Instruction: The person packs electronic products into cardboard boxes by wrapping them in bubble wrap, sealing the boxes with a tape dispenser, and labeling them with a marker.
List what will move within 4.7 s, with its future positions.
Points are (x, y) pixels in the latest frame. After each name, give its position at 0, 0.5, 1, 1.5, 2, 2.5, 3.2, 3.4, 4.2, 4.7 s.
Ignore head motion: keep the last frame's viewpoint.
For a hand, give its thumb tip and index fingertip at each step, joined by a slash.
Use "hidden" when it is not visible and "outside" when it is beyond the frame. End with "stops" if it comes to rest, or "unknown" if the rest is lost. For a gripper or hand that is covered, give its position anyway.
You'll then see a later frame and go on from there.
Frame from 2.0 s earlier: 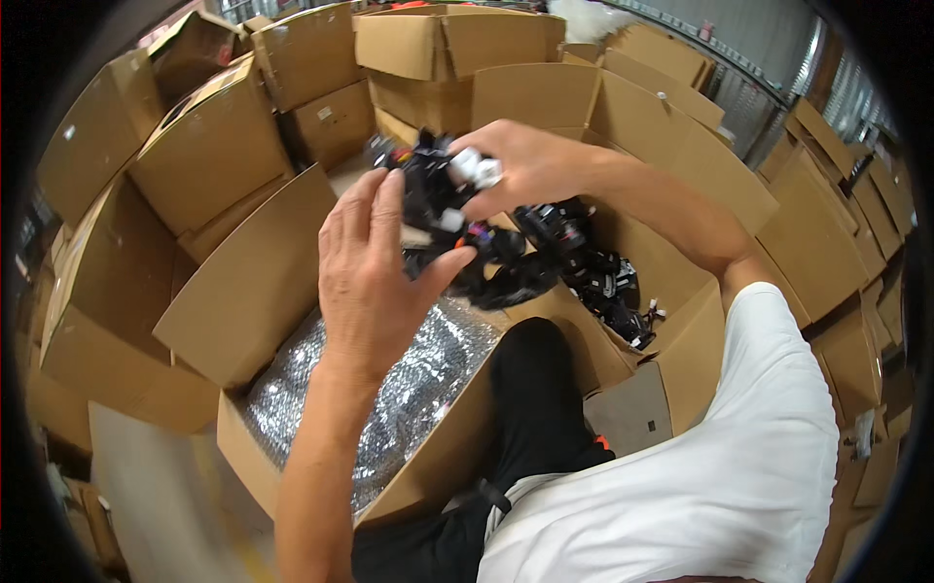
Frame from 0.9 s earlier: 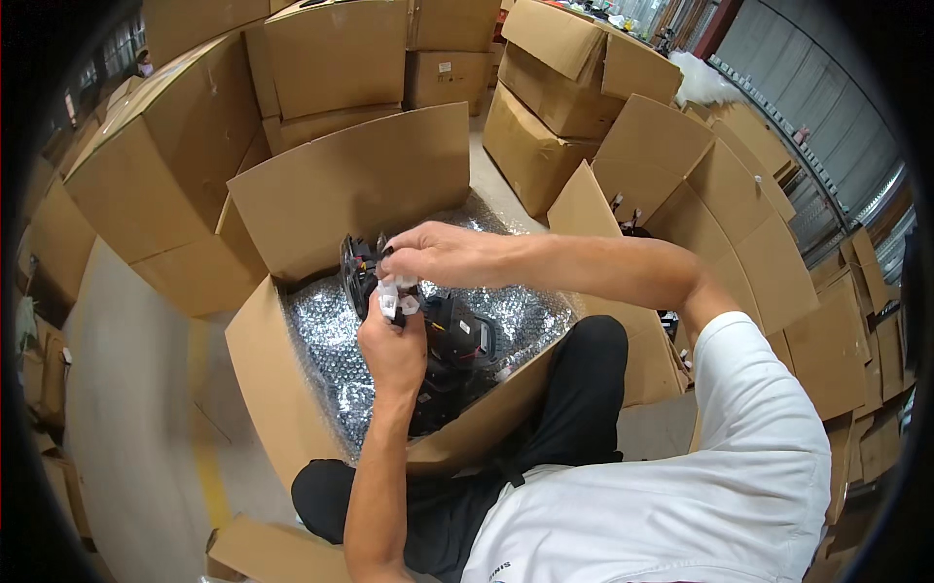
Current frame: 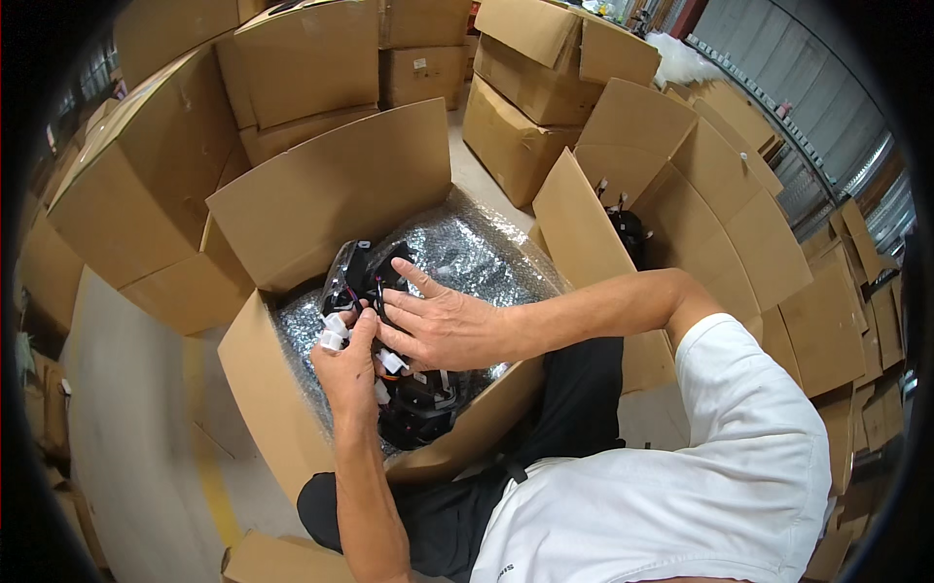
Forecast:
black wired display unit: hidden (406, 306) (420, 304) (418, 357) (421, 356) (316, 297) (309, 309) stops
black wired display unit: hidden (334, 292) (216, 351) (197, 370) (195, 377) (234, 417) (287, 374) (307, 344) (362, 285) (367, 281)
black wired display unit: hidden hidden (322, 316) (286, 322) (273, 321) (370, 427) (395, 389) (411, 391) (350, 352) (361, 382)
black wired display unit: hidden hidden (318, 405) (293, 405) (281, 404) (338, 493) (379, 446) (397, 436) (349, 413) (355, 451)
bunch of black wired display units: (397, 350) (393, 370) (304, 391) (282, 400) (276, 393) (328, 451) (358, 416) (379, 408) (342, 403) (351, 430)
left hand: (366, 313)/(364, 309) (337, 319)/(336, 313) (195, 389)/(196, 370) (177, 406)/(181, 386) (171, 415)/(174, 399) (209, 489)/(209, 454) (286, 437)/(281, 407) (327, 420)/(321, 391) (229, 392)/(250, 391) (224, 387)/(235, 391)
right hand: (411, 366)/(387, 323) (432, 309)/(427, 290) (449, 306)/(463, 299) (423, 345)/(412, 307) (434, 361)/(414, 328) (314, 285)/(316, 289) (313, 320)/(312, 368) (322, 306)/(303, 340) (366, 274)/(384, 251) (397, 349)/(367, 318)

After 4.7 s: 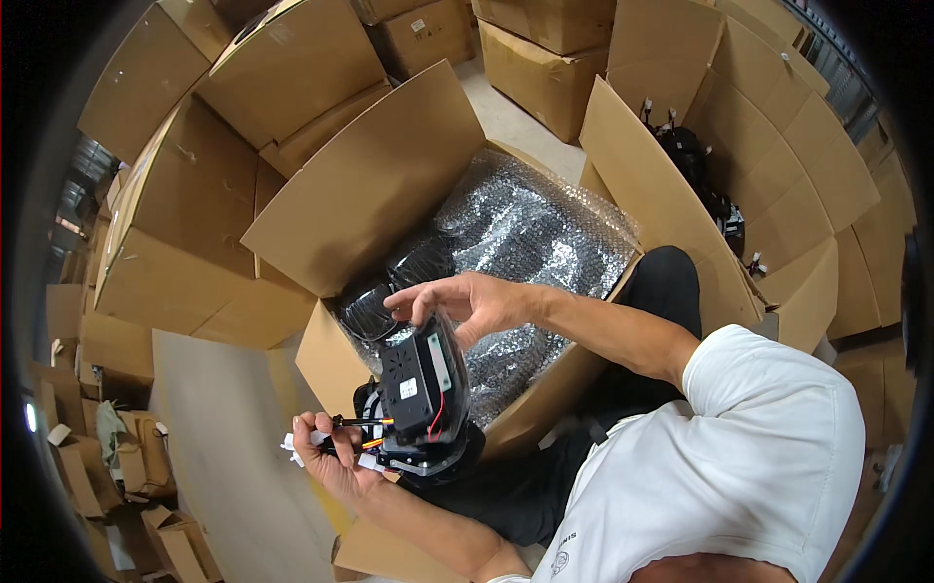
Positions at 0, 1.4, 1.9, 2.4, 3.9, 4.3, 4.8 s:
black wired display unit: (423, 382) (460, 227) stops
black wired display unit: (423, 455) (395, 414) (498, 168) (481, 198) (501, 191) stops
black wired display unit: hidden hidden (425, 412) (396, 414) (426, 348) (417, 341) (416, 359)
bunch of black wired display units: (420, 430) (430, 431) (440, 426) (419, 430) (360, 451) (364, 438) (367, 417)
left hand: (293, 418)/(304, 419) (277, 420)/(302, 390) (302, 399)/(338, 378) (262, 448)/(284, 410) (263, 439)/(283, 428) (266, 433)/(286, 422) (255, 472)/(272, 450)
right hand: (448, 349)/(412, 322) (429, 394)/(397, 359) (487, 131)/(494, 150) (471, 213)/(460, 188) (409, 334)/(415, 300) (400, 338)/(403, 308) (410, 355)/(404, 321)

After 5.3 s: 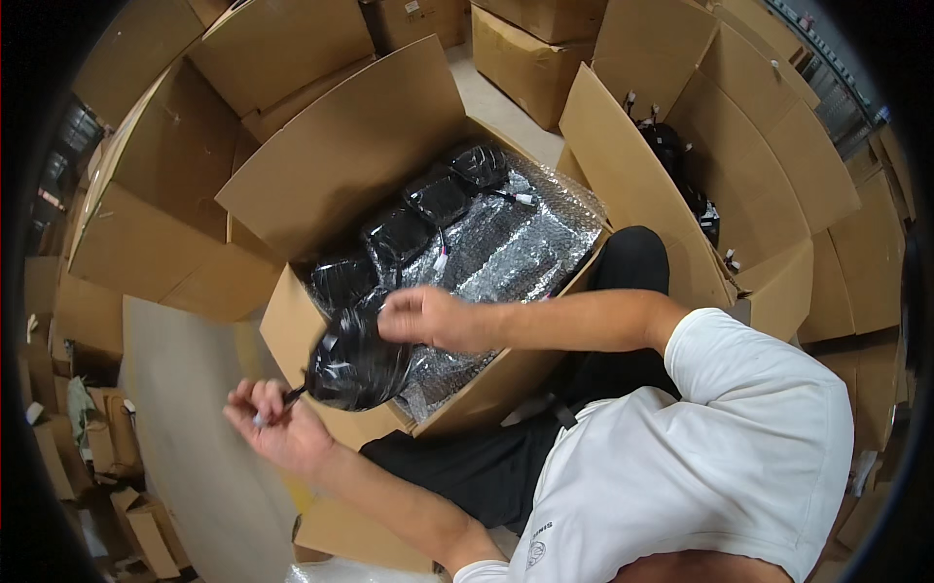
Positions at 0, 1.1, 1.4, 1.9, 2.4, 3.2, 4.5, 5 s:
black wired display unit: hidden hidden hidden hidden hidden (570, 156) (477, 241) (477, 241)
black wired display unit: hidden hidden hidden hidden hidden (524, 283) (396, 322) (494, 199)
left hand: (224, 410)/(238, 399) (434, 318)/(416, 286) (523, 333)/(509, 321) (551, 332)/(538, 318) (550, 329)/(534, 320) (517, 298)/(508, 280) (370, 331)/(375, 325) (410, 303)/(446, 297)
right hand: (381, 333)/(378, 336) (440, 258)/(436, 234) (634, 91)/(641, 90) (628, 191)/(644, 166) (641, 178)/(646, 175) (545, 128)/(516, 139) (489, 223)/(495, 196) (515, 233)/(506, 194)

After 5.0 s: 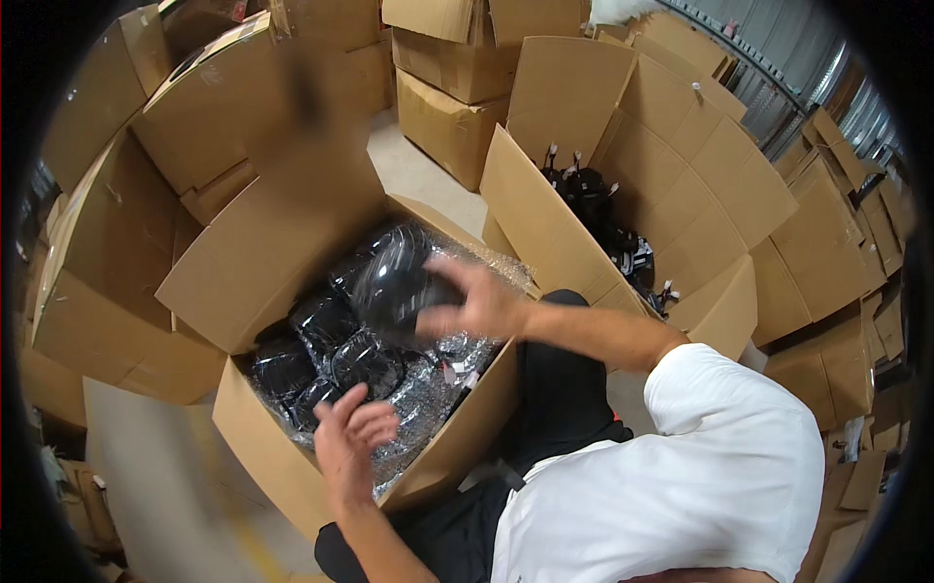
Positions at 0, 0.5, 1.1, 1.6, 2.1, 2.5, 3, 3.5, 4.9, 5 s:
black wired display unit: (404, 296) (459, 236) (438, 274) (444, 279) stops
left hand: (340, 396)/(377, 385) (457, 307)/(445, 297) (452, 318)/(439, 284) (475, 397)/(463, 387) (484, 393)/(471, 386) (480, 397)/(467, 385) (497, 386)/(484, 375) (503, 380)/(488, 378) (371, 375)/(358, 356) (388, 373)/(366, 353)
right hand: (431, 323)/(421, 283) (455, 226)/(458, 227) (458, 291)/(453, 268) (595, 253)/(603, 247) (632, 319)/(628, 311) (633, 359)/(631, 342) (614, 324)/(619, 320) (625, 287)/(635, 291) (304, 344)/(322, 331) (277, 368)/(295, 368)

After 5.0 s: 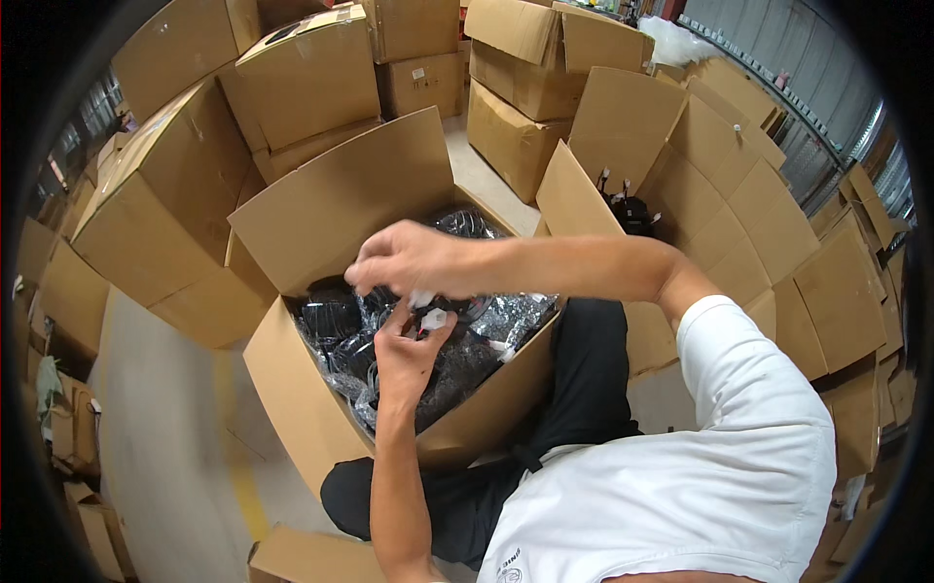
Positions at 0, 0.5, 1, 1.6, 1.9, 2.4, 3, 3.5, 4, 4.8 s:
black wired display unit: (452, 280) (403, 311) (374, 197) (401, 411) (404, 421) (386, 419) (390, 408) stops
black wired display unit: (448, 314) (404, 314) (360, 313) (285, 375) (279, 374) (279, 375) (349, 342) (442, 325) (437, 369) (428, 371)
black wired display unit: (415, 372) (402, 388) (337, 400) (317, 440) (309, 440) (310, 443) (353, 441) (348, 430) (346, 410) (479, 295)
left hand: (440, 320)/(422, 303) (326, 328)/(349, 322) (256, 322)/(282, 318) (213, 395)/(233, 385) (212, 397)/(237, 387) (208, 409)/(232, 393) (235, 389)/(260, 385) (281, 364)/(301, 354) (234, 387)/(270, 350) (462, 341)/(461, 333)
right hand: (349, 285)/(360, 295) (471, 281)/(402, 249) (420, 203)/(413, 190) (392, 369)/(397, 388) (393, 392)/(406, 385) (403, 430)/(390, 380) (369, 357)/(336, 304) (447, 293)/(434, 312) (447, 390)/(450, 339) (510, 263)/(487, 284)

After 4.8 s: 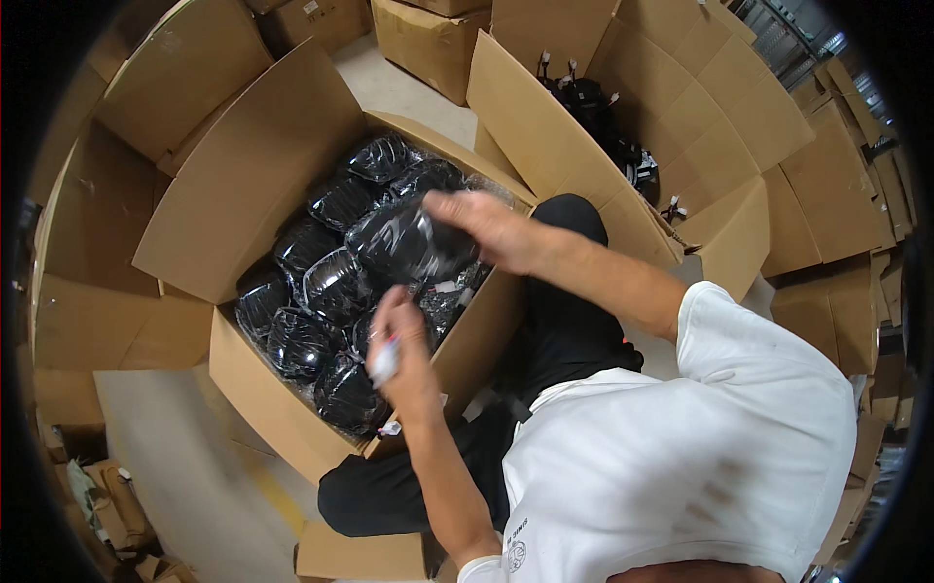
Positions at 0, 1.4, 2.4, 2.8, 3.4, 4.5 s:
black wired display unit: (412, 243) (427, 288) stops
black wired display unit: hidden hidden (575, 58) (462, 207) (518, 179) (466, 219)
left hand: (398, 315)/(398, 299) (448, 308)/(431, 279) (407, 241)/(447, 227) (428, 240)/(404, 222) (494, 256)/(480, 249) (391, 335)/(374, 312)
right hand: (432, 203)/(414, 232) (606, 185)/(610, 182) (596, 78)/(579, 52) (506, 172)/(484, 152) (517, 170)/(506, 171) (496, 269)/(478, 243)

